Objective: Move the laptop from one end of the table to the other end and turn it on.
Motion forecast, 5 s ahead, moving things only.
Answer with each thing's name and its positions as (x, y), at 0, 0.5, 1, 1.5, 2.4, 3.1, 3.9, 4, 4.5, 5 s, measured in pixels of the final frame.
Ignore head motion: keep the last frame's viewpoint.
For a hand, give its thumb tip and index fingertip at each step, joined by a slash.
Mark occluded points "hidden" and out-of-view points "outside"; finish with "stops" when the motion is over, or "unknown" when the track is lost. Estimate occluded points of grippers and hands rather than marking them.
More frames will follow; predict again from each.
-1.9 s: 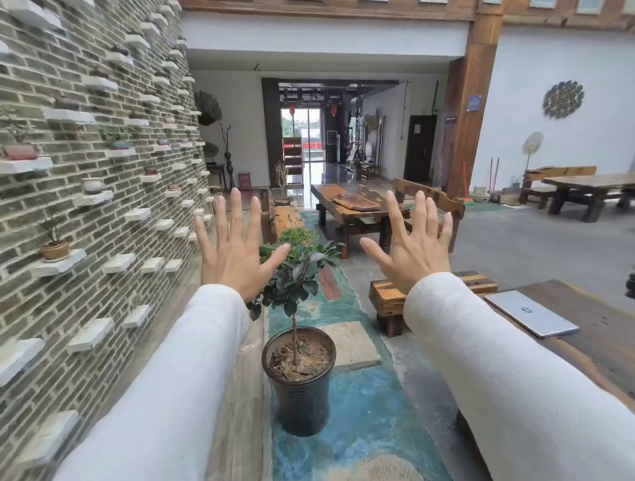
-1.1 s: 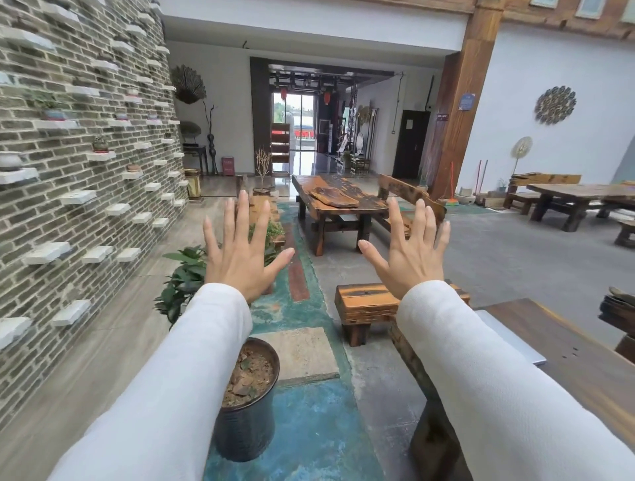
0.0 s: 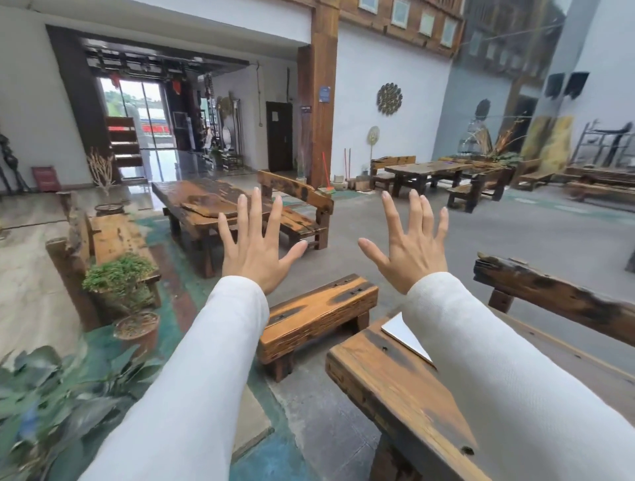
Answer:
silver HP laptop: (405, 335) (405, 335) (405, 335) (405, 335) (405, 335) (424, 340) (419, 345) (418, 346) (418, 331) (431, 344)
left hand: (301, 240)/(274, 197) (358, 223)/(340, 191) (407, 220)/(394, 193) (418, 226)/(409, 204) (417, 273)/(415, 261) (405, 301)/(397, 307) (395, 313)/(389, 319) (390, 314)/(389, 318) (387, 297)/(387, 297) (402, 306)/(404, 304)
right hand: (364, 236)/(388, 193) (408, 221)/(431, 192) (449, 222)/(470, 196) (455, 235)/(478, 215) (453, 297)/(475, 292) (462, 345)/(464, 358) (457, 352)/(455, 351) (458, 352)/(455, 350) (463, 350)/(462, 346) (476, 372)/(475, 368)

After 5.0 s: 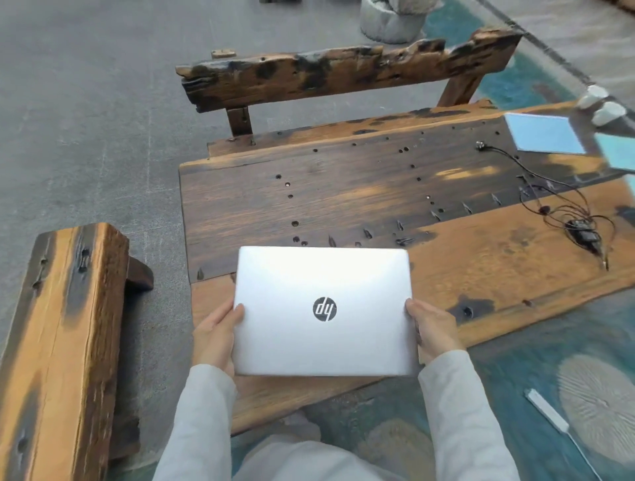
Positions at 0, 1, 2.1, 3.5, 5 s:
silver HP laptop: (324, 310) (633, 465) outside (599, 209) (484, 223)
left hand: (244, 308)/(239, 296) (545, 402)/(533, 387) outside (553, 197)/(548, 202) (455, 212)/(446, 224)
right hand: (405, 302)/(402, 299) outside outside outside (521, 208)/(525, 204)

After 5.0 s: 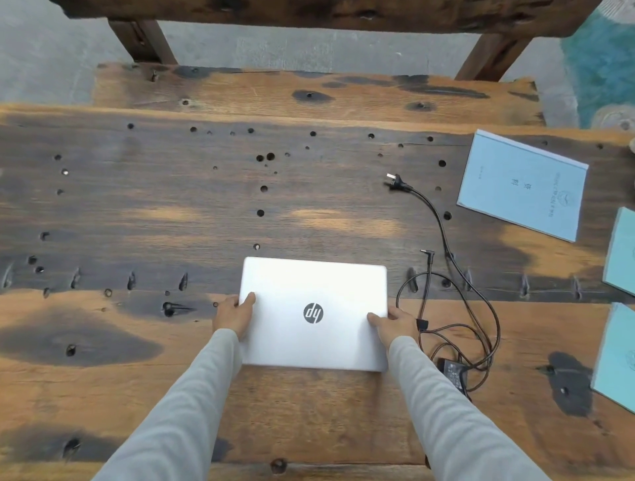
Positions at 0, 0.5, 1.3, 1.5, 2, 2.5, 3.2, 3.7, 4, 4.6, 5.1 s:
silver HP laptop: (314, 313) (320, 314) (320, 313) (320, 314) (319, 313) (319, 313) (320, 314) (319, 312) (320, 313) (315, 303) (317, 277)
left hand: (251, 293)/(247, 301) (253, 295)/(253, 312) (258, 340)/(251, 339) (262, 360)/(250, 355) (265, 352)/(244, 350) (256, 355)/(244, 350) (264, 382)/(222, 351) (286, 383)/(278, 356) (283, 382)/(275, 348) (274, 380)/(275, 342) (274, 379)/(275, 341)
right hand: (368, 316)/(374, 313) (378, 312)/(383, 309) (372, 335)/(384, 332) (374, 355)/(386, 355) (375, 344)/(391, 348) (368, 351)/(402, 353) (325, 352)/(323, 360) (330, 349)/(322, 358) (331, 346)/(326, 356) (368, 218)/(362, 239) (376, 154)/(360, 183)

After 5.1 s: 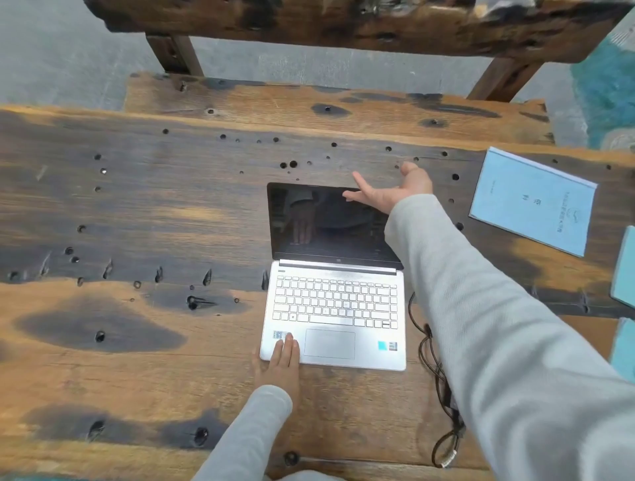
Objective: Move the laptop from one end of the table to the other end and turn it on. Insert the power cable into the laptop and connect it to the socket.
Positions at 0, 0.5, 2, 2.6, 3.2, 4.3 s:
black laptop power cable with adapter: (431, 352) (431, 352) (475, 342) (471, 332) (490, 328) (501, 337)
left hand: (290, 373)/(292, 337) (298, 374)/(292, 339) (444, 305)/(434, 296) (447, 307)/(439, 295) (409, 304)/(413, 299) (394, 293)/(402, 268)
right hand: (398, 164)/(380, 191) (394, 161)/(377, 190) (449, 279)/(453, 273) (439, 273)/(436, 261) (413, 284)/(412, 282) (413, 281)/(413, 280)

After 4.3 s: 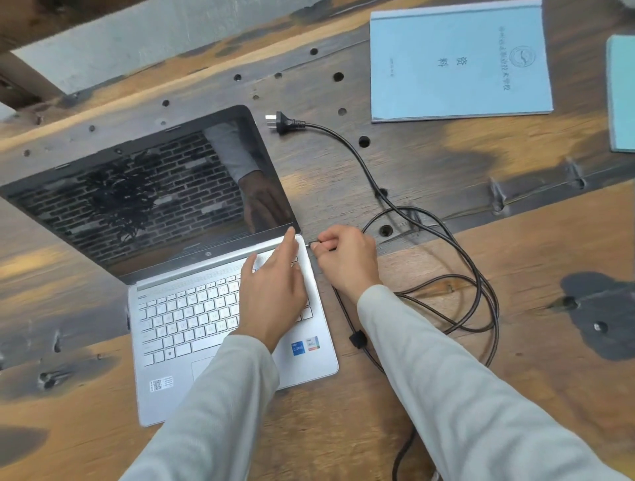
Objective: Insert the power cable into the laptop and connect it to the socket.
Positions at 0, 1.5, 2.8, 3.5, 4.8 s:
black laptop power cable with adapter: (437, 283) (431, 275) (394, 268) (466, 321) hidden
left hand: (288, 271)/(289, 231) (301, 269)/(291, 227) (375, 182)/(370, 172) (459, 169)/(550, 170) unknown
right hand: (315, 242)/(317, 240) (313, 245)/(314, 246) (349, 164)/(351, 155) outside unknown

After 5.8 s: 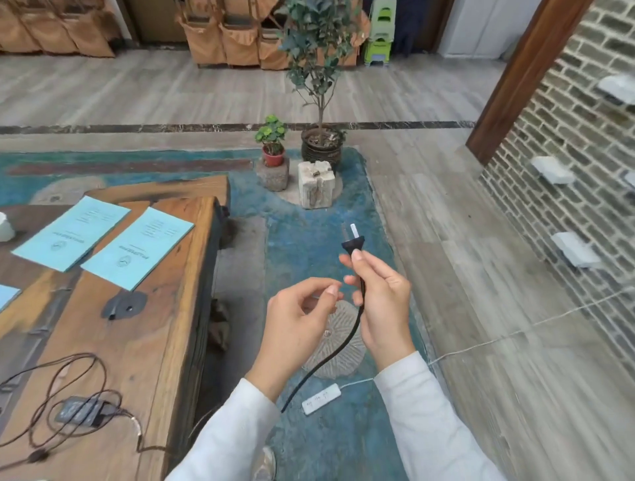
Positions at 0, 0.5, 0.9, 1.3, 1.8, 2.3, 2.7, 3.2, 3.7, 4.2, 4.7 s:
black laptop power cable with adapter: (354, 327) (325, 371) (337, 394) (334, 416) (332, 426) (324, 410) (340, 374) (363, 341) (367, 346) (368, 341) (364, 333)
white power strip: (321, 399) (321, 399) (321, 399) (321, 399) (322, 398) (320, 374) (332, 318) (374, 284) (380, 286) (375, 286) (373, 284)
left hand: (335, 287)/(344, 285) (310, 303)/(314, 306) (320, 348)/(315, 348) (310, 390)/(302, 388) (312, 416)/(306, 402) (315, 384)/(310, 374) (318, 318)/(317, 312) (354, 280)/(357, 270) (362, 282)/(366, 272) (359, 282)/(363, 273) (356, 281)/(360, 274)
right hand: (354, 255)/(349, 250) (327, 316)/(329, 313) (335, 354)/(335, 353) (329, 386)/(329, 385) (327, 399)/(325, 399) (320, 380)/(319, 379) (338, 331)/(337, 328) (368, 295)/(370, 288) (375, 297)/(378, 291) (370, 290)/(370, 293) (365, 287)/(365, 291)

